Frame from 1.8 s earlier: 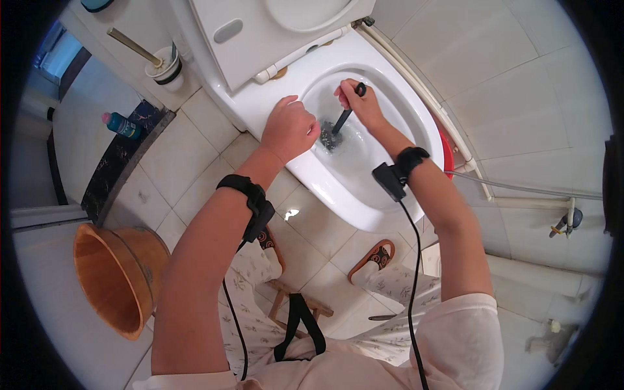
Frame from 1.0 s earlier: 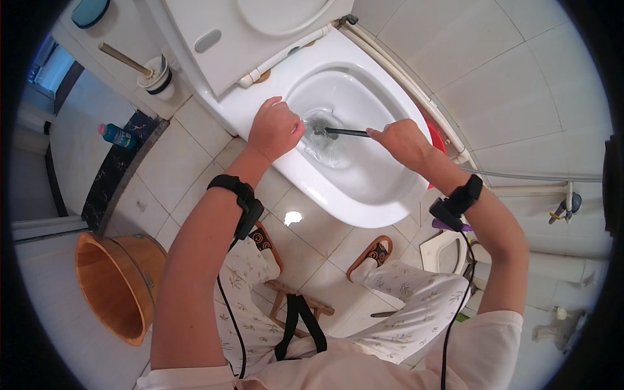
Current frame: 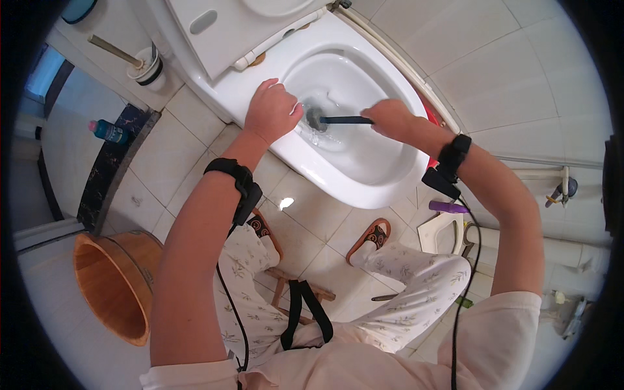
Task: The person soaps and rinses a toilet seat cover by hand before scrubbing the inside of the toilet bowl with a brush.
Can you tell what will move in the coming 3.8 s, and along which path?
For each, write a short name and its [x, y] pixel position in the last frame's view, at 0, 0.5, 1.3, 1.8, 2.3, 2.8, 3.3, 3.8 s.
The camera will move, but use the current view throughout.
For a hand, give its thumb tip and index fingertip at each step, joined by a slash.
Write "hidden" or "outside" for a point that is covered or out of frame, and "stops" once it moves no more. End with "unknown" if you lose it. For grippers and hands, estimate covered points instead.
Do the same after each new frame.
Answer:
dark-handled toilet brush with grey head: [347, 120] [318, 123] [334, 103] [347, 123] [382, 114] stops
right hand: [371, 123]/[365, 117] [328, 110]/[327, 109] [353, 83]/[356, 83] [378, 128]/[380, 125] [420, 138]/[417, 125] [417, 146]/[414, 132] stops

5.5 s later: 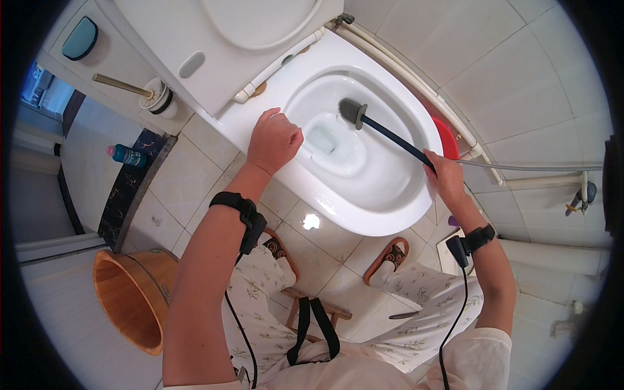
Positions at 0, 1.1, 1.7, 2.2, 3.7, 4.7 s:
dark-handled toilet brush with grey head: [392, 136] [407, 155] [354, 160] [344, 146] stops
right hand: [428, 167]/[428, 153] [446, 170]/[439, 156] [384, 172]/[379, 168] [371, 150]/[371, 150] [373, 168]/[373, 169] [376, 157]/[374, 158]

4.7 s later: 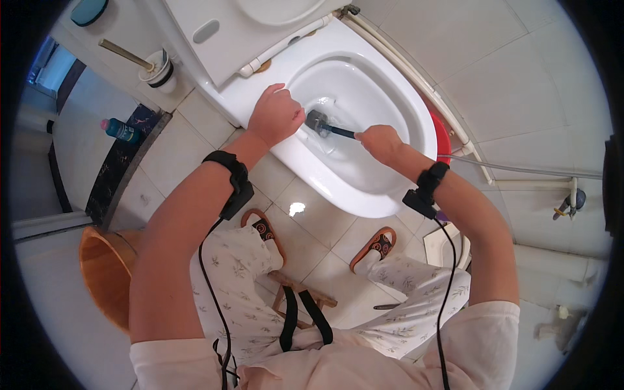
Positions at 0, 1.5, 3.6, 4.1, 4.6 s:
dark-handled toilet brush with grey head: [340, 132] [347, 128] [362, 138] [336, 119] [321, 123]
right hand: [368, 142]/[366, 143] [379, 139]/[372, 134] [391, 140]/[388, 142] [355, 106]/[356, 106] [344, 116]/[343, 116]

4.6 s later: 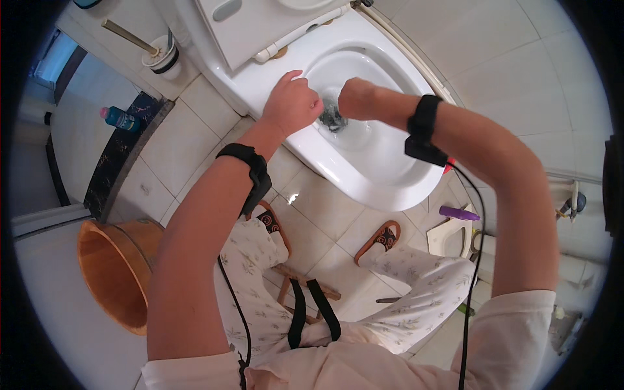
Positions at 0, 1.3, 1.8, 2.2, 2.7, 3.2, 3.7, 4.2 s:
dark-handled toilet brush with grey head: [337, 114] [356, 114] [355, 103] [353, 116] [362, 101] [350, 119] [393, 104] [374, 112]
right hand: [361, 109]/[360, 108] [382, 118]/[374, 116] [387, 108]/[388, 109] [385, 125]/[377, 122] [397, 110]/[390, 107] [377, 132]/[374, 133] [423, 139]/[410, 123] [389, 156]/[382, 137]

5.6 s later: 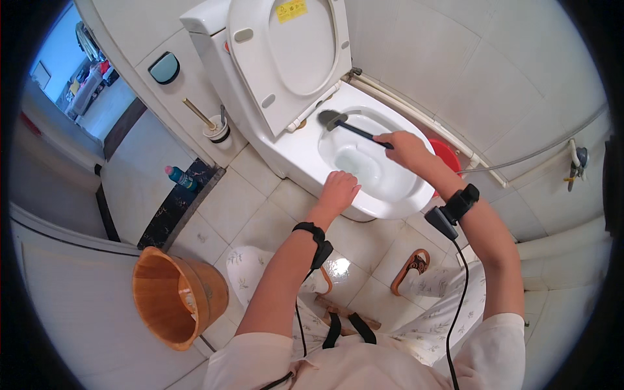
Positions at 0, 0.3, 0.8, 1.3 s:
dark-handled toilet brush with grey head: [360, 133] [343, 119] [339, 119] [331, 145]
right hand: [387, 151]/[373, 139] [370, 140]/[357, 129] [367, 138]/[355, 128] [366, 159]/[350, 147]

